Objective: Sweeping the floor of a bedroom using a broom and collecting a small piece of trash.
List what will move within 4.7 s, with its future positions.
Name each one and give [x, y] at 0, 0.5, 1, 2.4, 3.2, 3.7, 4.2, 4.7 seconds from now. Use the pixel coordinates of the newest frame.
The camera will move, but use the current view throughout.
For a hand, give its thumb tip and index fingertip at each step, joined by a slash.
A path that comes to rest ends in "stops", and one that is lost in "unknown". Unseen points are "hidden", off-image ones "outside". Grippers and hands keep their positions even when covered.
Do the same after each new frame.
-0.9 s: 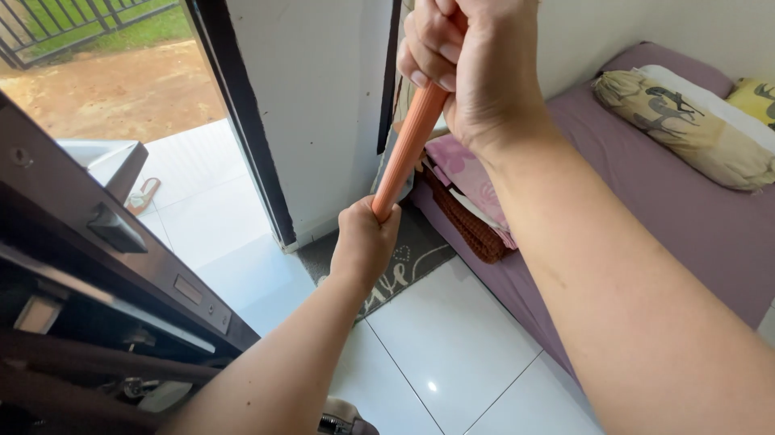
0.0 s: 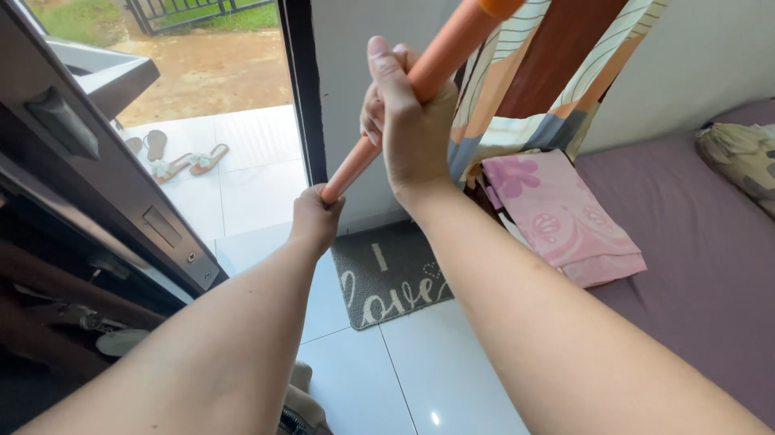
orange-handled broom with green head: [339, 184] [278, 130] [268, 120] [303, 99] [280, 88] outside [390, 3] [394, 53]
left hand: [343, 199]/[341, 202] [283, 163]/[279, 165] [265, 151]/[260, 155] [312, 142]/[305, 152] [297, 120]/[285, 131] outside [406, 54]/[382, 58] [410, 40]/[387, 44]
right hand: [373, 47]/[391, 102] [264, 2]/[290, 46] [265, 28]/[276, 49] outside outside outside outside outside

